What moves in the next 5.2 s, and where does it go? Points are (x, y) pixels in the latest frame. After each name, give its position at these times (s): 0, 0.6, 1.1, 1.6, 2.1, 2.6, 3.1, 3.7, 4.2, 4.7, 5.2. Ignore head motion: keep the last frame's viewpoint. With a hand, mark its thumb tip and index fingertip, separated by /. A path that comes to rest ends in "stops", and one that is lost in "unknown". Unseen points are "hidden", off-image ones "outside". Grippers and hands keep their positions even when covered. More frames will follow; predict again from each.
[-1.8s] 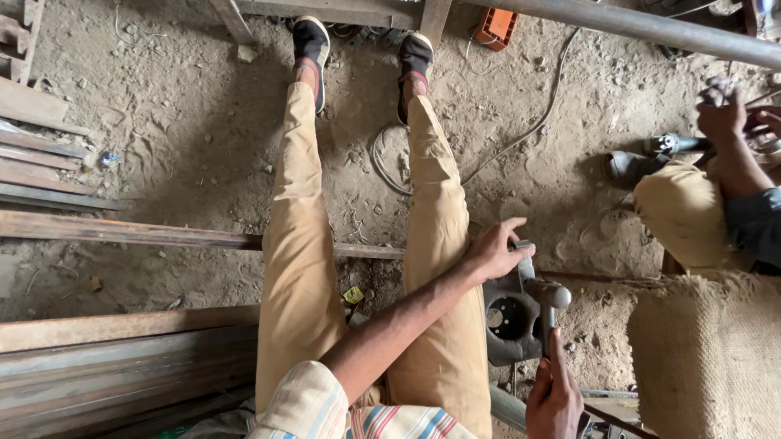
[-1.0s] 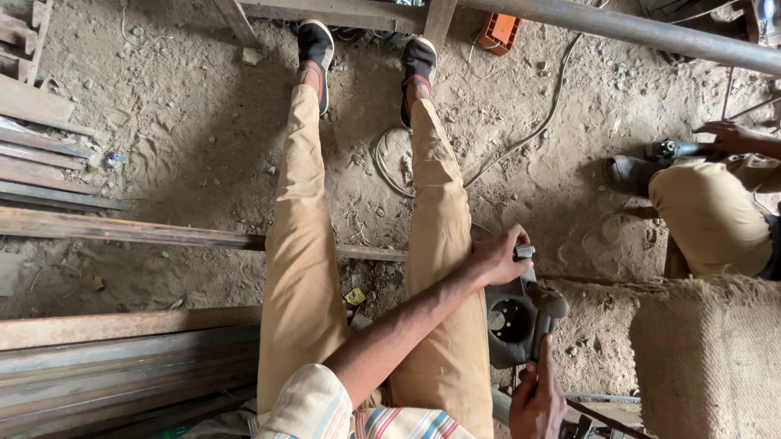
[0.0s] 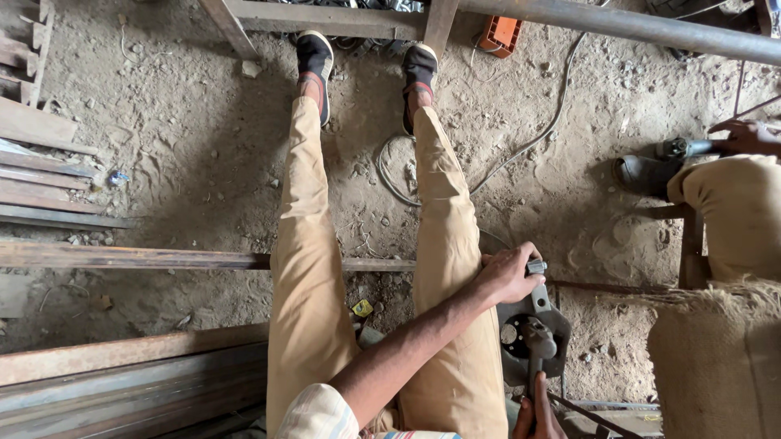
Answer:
ball-peen hammer: (536, 372) (537, 375) (536, 373) (534, 373) (535, 373) (536, 374) (535, 374) (534, 375) (542, 371) (554, 363) (563, 370)
metal ring hook with bolted bracket: (536, 268) (536, 269) (536, 269) (534, 269) (535, 268) (536, 269) (536, 269) (533, 270) (530, 261) (508, 242) (538, 269)
left hand: (544, 279)/(537, 258) (542, 282)/(535, 261) (543, 281)/(536, 260) (540, 280)/(534, 259) (541, 280)/(534, 260) (542, 281)/(536, 261) (542, 282)/(535, 261) (540, 282)/(533, 261) (540, 270)/(534, 251) (516, 252)/(515, 240) (551, 281)/(554, 257)
right hand: (530, 399)/(546, 373) (531, 399)/(546, 374) (529, 398)/(545, 373) (528, 400)/(544, 372) (529, 399)/(544, 373) (529, 400)/(545, 374) (527, 400)/(543, 374) (524, 401)/(541, 374) (526, 387)/(544, 361) (532, 376)/(553, 351) (550, 395)/(570, 368)

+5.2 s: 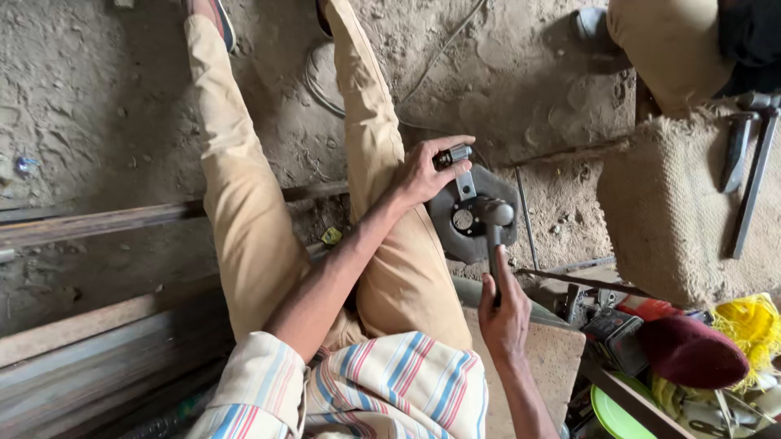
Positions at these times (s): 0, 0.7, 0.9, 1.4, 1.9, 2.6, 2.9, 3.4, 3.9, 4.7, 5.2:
ball-peen hammer: (494, 250) (503, 230) (531, 232) (472, 291) (483, 269) stops
metal ring hook with bolted bracket: (458, 156) (441, 147) (441, 139) (391, 155) (281, 153) (294, 174) (290, 179) (305, 148) (269, 105) (304, 113) (318, 115)
left hand: (471, 165)/(472, 138) (454, 153)/(455, 128) (453, 146)/(454, 121) (376, 141)/(382, 130) (249, 133)/(253, 149) (285, 183)/(293, 164) (296, 190)/(291, 170) (295, 150)/(305, 142) (253, 98)/(277, 102) (291, 104)/(313, 107) (302, 107)/(324, 105)
right hand: (489, 276)/(504, 246) (494, 254)/(509, 224) (516, 259)/(537, 230) (469, 316)/(479, 272) (425, 202)/(414, 164) (290, 179)/(306, 127) (288, 185)/(279, 153) (345, 156)/(369, 111) (486, 50)/(445, 55) (618, 44)/(578, 17) (679, 30)/(638, 1)

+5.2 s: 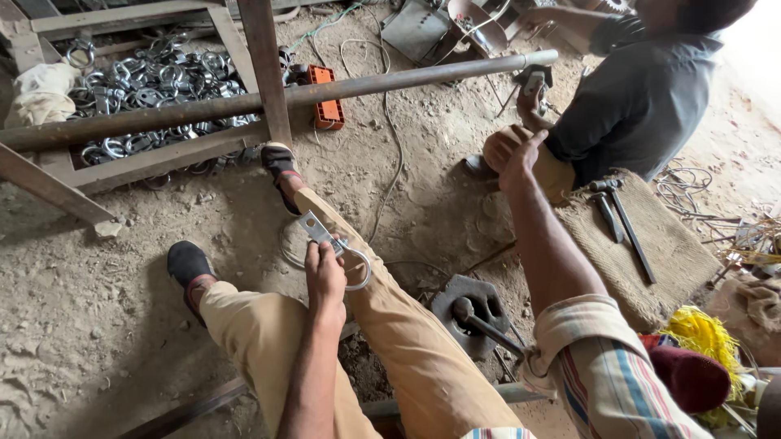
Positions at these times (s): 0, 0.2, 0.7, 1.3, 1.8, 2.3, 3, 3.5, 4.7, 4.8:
metal ring hook with bolted bracket: (336, 246) (335, 245) (340, 244) (316, 245) (300, 262) (308, 265) (335, 286) (348, 299) (355, 274) (345, 272)
small open-end wrench: hidden hidden hidden (460, 161) (360, 258) (342, 281) (372, 277) (384, 288) (427, 260) (411, 267)
left hand: (324, 243)/(338, 238) (323, 242)/(338, 237) (324, 238)/(336, 234) (293, 233)/(324, 243) (278, 246)/(308, 252) (281, 241)/(314, 259) (322, 255)/(332, 284) (345, 268)/(345, 299) (338, 250)/(358, 277) (327, 245)/(352, 271)
right hand: (545, 135)/(513, 127) (549, 126)/(526, 125) (538, 122)/(515, 124) (471, 168)/(461, 155) (382, 261)/(366, 251) (359, 285)/(344, 273) (387, 276)/(371, 276) (404, 291)/(389, 294) (454, 265)/(436, 255) (433, 274)/(417, 259)

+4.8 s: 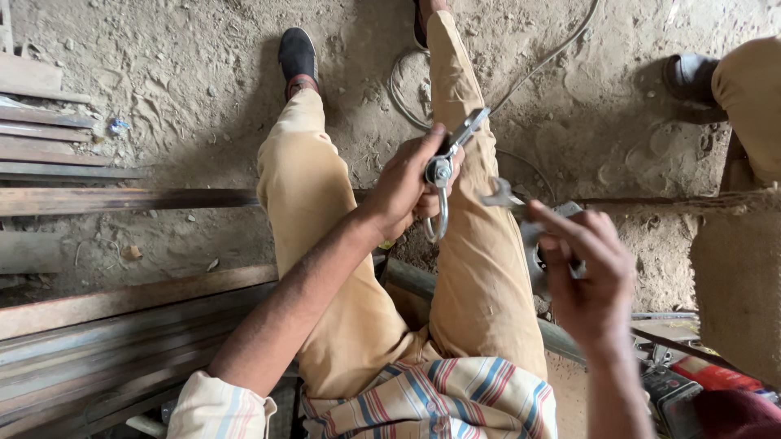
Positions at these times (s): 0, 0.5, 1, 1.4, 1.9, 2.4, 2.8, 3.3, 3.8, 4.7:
metal ring hook with bolted bracket: (441, 171) (443, 197) (425, 179) (429, 182) (466, 183) (454, 146) (434, 162) (437, 160) (442, 168) (463, 199)
small open-end wrench: (525, 207) (484, 204) (459, 187) (460, 192) (553, 157) (501, 180) (473, 193) (465, 189) (468, 192) (476, 230)
left hand: (436, 127)/(450, 173) (456, 153)/(457, 194) (432, 142)/(438, 175) (434, 145)/(442, 183) (461, 151)/(477, 177) (426, 132)/(454, 128) (399, 124)/(438, 138) (412, 111)/(441, 151) (427, 131)/(444, 165) (440, 169)/(470, 187)
right hand: (547, 229)/(538, 203) (523, 214)/(496, 197) (465, 198)/(467, 179) (472, 201)/(473, 186) (593, 150)/(560, 155) (511, 192)/(517, 171) (481, 203)/(478, 184) (468, 196)/(468, 172) (471, 198)/(472, 179) (482, 238)/(484, 228)

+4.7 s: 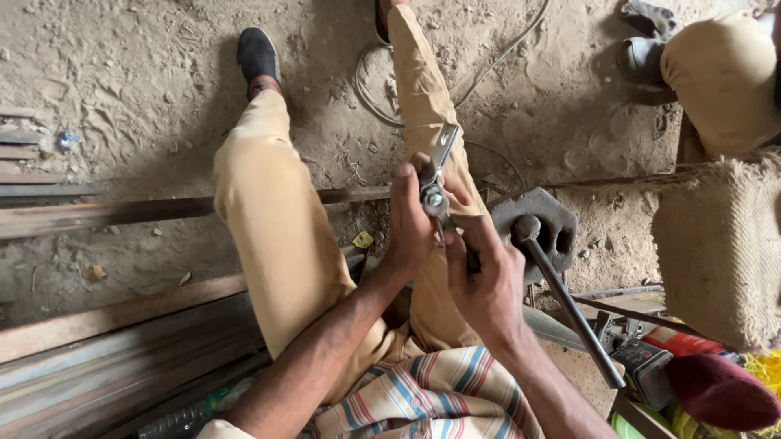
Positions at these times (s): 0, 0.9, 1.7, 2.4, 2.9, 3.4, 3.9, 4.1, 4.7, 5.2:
metal ring hook with bolted bracket: (433, 195) (459, 229) (455, 261) (443, 262) (451, 257) (464, 281) (476, 285) (471, 272) (397, 210) (381, 203)
small open-end wrench: (447, 226) (488, 229) hidden hidden hidden (483, 262) (491, 265) (487, 258) (475, 239) (407, 235)
left hand: (408, 166)/(440, 182) (461, 245)/(461, 189) (479, 303)/(457, 221) (467, 278)/(443, 223) (475, 275)/(448, 224) (468, 266)/(441, 261) (481, 291)/(451, 270) (475, 276)/(457, 242) (369, 174)/(390, 200) (323, 173)/(357, 189)
right hand: (453, 232)/(455, 223) (492, 225)/(481, 243) (482, 243)/(454, 250) (467, 268)/(449, 263) (471, 272)/(449, 267) (492, 261)/(482, 287) (499, 269)/(471, 277) (495, 275)/(471, 278) (490, 249)/(474, 237) (424, 265)/(412, 222)

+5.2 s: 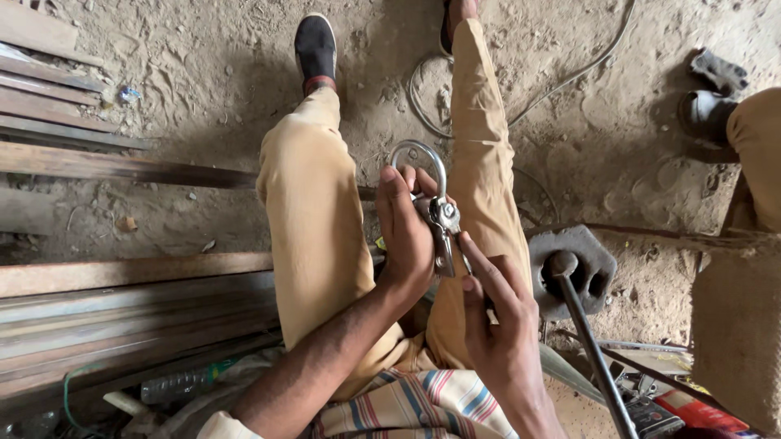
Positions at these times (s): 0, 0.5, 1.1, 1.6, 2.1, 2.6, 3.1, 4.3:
metal ring hook with bolted bracket: (438, 210) (438, 213) (438, 213) (438, 222) (431, 216) (458, 245) (470, 266) (451, 251)
small open-end wrench: (461, 248) (467, 247) (467, 245) (471, 249) (470, 266) (524, 265) (508, 272) (478, 273)
left hand: (387, 170)/(415, 192) (387, 163)/(423, 192) (394, 158)/(445, 152) (404, 155)/(428, 187) (403, 156)/(431, 187) (449, 166)/(458, 199) (480, 185)/(508, 232) (450, 180)/(463, 210)
right hand: (473, 280)/(469, 235) (471, 259)/(467, 231) (464, 270)/(462, 229) (470, 278)/(456, 239) (460, 277)/(453, 227) (525, 283)/(522, 255) (527, 283)/(516, 283) (482, 277)/(483, 299)

